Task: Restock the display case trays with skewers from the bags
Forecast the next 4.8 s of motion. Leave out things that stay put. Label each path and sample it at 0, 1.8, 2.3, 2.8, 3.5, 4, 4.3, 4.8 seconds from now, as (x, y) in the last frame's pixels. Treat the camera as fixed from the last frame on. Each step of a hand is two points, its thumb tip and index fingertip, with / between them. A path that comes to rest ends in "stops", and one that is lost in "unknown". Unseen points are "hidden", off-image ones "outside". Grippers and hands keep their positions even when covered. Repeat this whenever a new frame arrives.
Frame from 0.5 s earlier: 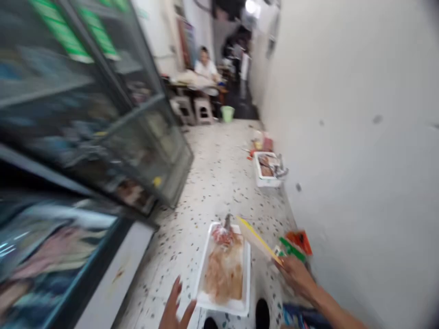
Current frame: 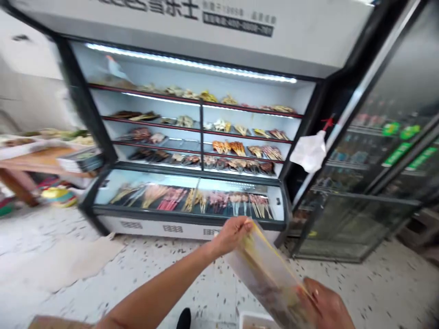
plastic bag of yellow skewers: (271, 277) outside outside (2, 154) (32, 153) (36, 154) (38, 155) (32, 150)
scissors with pale green handles: hidden (23, 133) (62, 150) (83, 158) (53, 143) (60, 145) (78, 158) (93, 164)
right hand: (296, 292)/(303, 305) outside outside/(4, 140) (79, 159)/(85, 158) (43, 137)/(43, 142) (49, 139)/(51, 143) (71, 154)/(76, 155) (53, 144)/(59, 142)

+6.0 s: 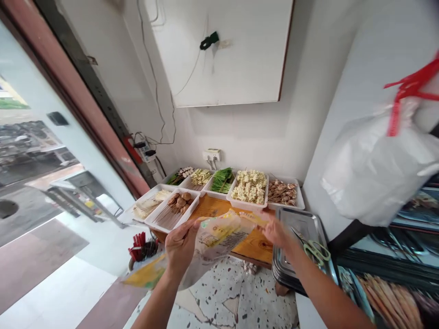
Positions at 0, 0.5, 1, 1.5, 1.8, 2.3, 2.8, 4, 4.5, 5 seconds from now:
plastic bag of yellow skewers: (209, 243) (371, 268) hidden hidden hidden hidden hidden hidden hidden hidden
left hand: (198, 224)/(200, 218) (385, 221)/(364, 211) unknown
right hand: (267, 214)/(260, 212) (388, 300)/(368, 259) unknown

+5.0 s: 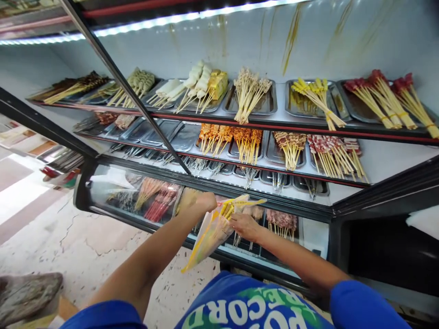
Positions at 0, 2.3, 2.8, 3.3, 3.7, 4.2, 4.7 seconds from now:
plastic bag of yellow skewers: (214, 230) (217, 212) (222, 211) (220, 218) (224, 222) (232, 229) (231, 229)
left hand: (210, 209)/(210, 208) (234, 192)/(232, 191) (227, 204)/(225, 196) (208, 204)/(210, 204) (217, 212)/(217, 212) (219, 210)/(219, 210) (215, 209)/(215, 211)

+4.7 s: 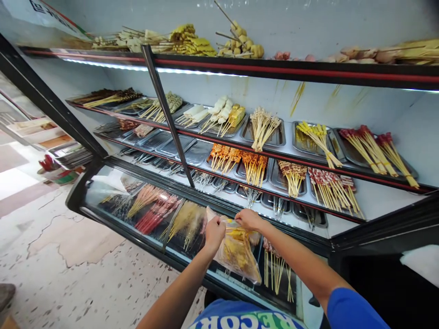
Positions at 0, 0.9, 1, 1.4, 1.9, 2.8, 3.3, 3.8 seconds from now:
plastic bag of yellow skewers: (235, 249) (227, 246) (226, 246) (222, 251) (223, 237) (216, 228) (211, 219) (215, 226)
left hand: (220, 225)/(220, 228) (215, 225)/(219, 229) (213, 224)/(218, 226) (217, 220)/(213, 215) (218, 218)/(219, 224) (190, 206)/(193, 209) unknown
right hand: (238, 221)/(238, 222) (223, 218)/(220, 220) (222, 218)/(219, 221) (220, 214)/(220, 220) (224, 211)/(225, 215) (256, 237)/(256, 242) (242, 233)/(240, 217) (229, 232)/(231, 234)

